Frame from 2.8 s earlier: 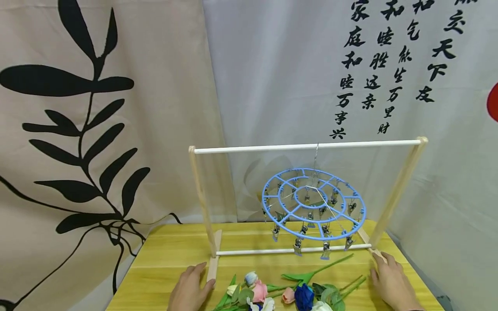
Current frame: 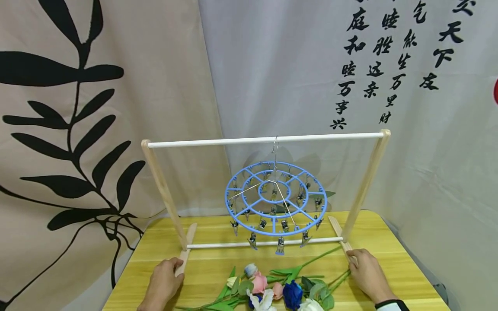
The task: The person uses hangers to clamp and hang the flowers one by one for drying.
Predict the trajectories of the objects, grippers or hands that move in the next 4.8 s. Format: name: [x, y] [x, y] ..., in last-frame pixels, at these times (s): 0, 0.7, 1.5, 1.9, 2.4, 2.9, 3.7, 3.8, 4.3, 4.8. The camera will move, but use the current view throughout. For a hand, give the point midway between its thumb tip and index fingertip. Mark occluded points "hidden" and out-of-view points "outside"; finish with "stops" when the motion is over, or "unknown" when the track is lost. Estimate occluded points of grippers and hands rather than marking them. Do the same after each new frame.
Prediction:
blue rose with dark leaves: [300, 292] [300, 292] [300, 292] [293, 294] [295, 286] [285, 283] [295, 276] [294, 277] [295, 284] [275, 282]
left hand: [180, 270] [181, 273] [213, 275] [221, 277] [228, 276] [258, 279] [277, 277] [275, 277] [271, 279] [261, 278]
right hand: [346, 259] [341, 262] [325, 289] [323, 286] [323, 279] [309, 271] [293, 269] [292, 269] [293, 271] [304, 253]

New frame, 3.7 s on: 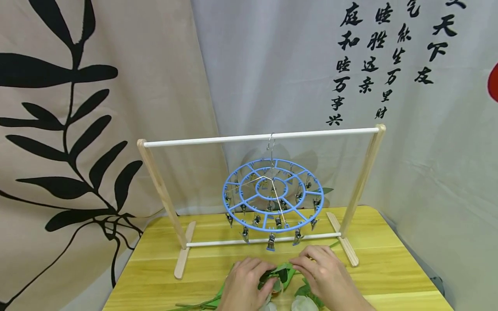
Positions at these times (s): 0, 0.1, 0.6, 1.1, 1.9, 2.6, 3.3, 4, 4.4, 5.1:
blue rose with dark leaves: [276, 271] [275, 272] [273, 272] [262, 270] [245, 279] [255, 280] [258, 283] [260, 284] [265, 285] [266, 285]
left hand: [273, 273] [271, 274] [268, 275] [257, 274] [241, 263] [245, 262] [249, 266] [253, 268] stops
right hand: [289, 265] [287, 265] [288, 267] [299, 250] [275, 244] [262, 241] [261, 240] [260, 237] stops

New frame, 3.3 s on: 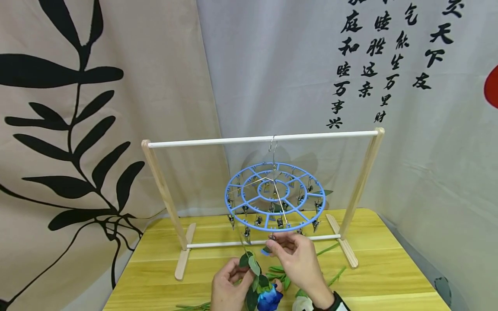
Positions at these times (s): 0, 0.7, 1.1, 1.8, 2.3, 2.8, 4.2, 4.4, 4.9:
blue rose with dark leaves: [261, 283] [264, 285] [269, 286] [270, 286] [271, 280] [267, 280] [232, 258] [230, 257] [232, 245]
left hand: [252, 267] [256, 269] [260, 267] [260, 267] [258, 265] [254, 264] [222, 242] [221, 240] [224, 234]
right hand: [264, 240] [263, 237] [262, 238] [260, 238] [258, 241] [259, 242] [274, 270] [279, 271] [286, 274]

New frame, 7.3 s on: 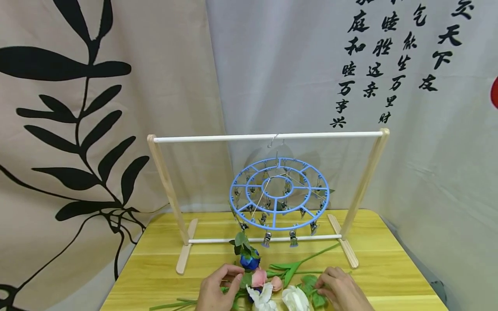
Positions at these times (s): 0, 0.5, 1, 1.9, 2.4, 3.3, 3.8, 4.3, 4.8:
white rose with green leaves: [303, 295] [271, 273] [268, 264] [253, 258] [217, 253] [227, 250] [233, 252] [235, 256] [238, 258]
left hand: [242, 273] [264, 271] [272, 274] [257, 272] [235, 262] [233, 251] [239, 250] [241, 256] [245, 256]
right hand: [313, 292] [291, 275] [274, 274] [266, 256] [276, 236] [254, 229] [249, 226] stops

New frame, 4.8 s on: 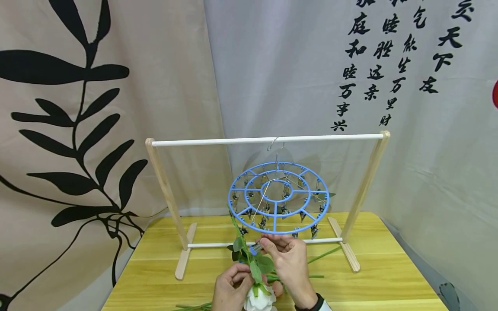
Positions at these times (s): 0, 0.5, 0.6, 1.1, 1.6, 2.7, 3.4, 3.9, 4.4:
white rose with green leaves: [258, 283] [259, 284] [259, 284] [259, 284] [253, 280] [233, 258] [231, 247] stops
left hand: [252, 273] [254, 272] [254, 271] [253, 272] [246, 269] [224, 249] [223, 240] [225, 238] [228, 238]
right hand: [257, 238] [255, 238] [255, 238] [251, 241] [249, 246] [273, 279] [294, 271] stops

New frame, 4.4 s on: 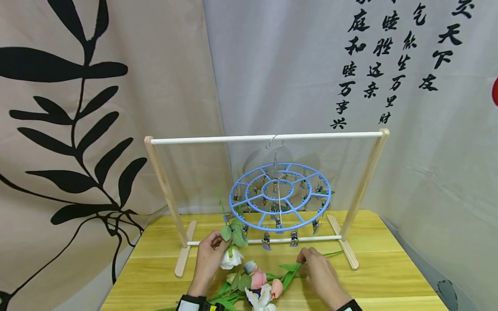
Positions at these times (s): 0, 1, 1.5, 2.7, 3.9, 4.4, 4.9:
white rose with green leaves: [232, 246] [254, 257] stops
pink tulip with long green stem: [293, 269] [273, 276] [268, 278] [247, 262] [240, 258] stops
left hand: [228, 236] [267, 274] [267, 278] [246, 265] [238, 260] stops
right hand: [297, 267] [273, 273] [269, 275] [270, 251] [248, 240] stops

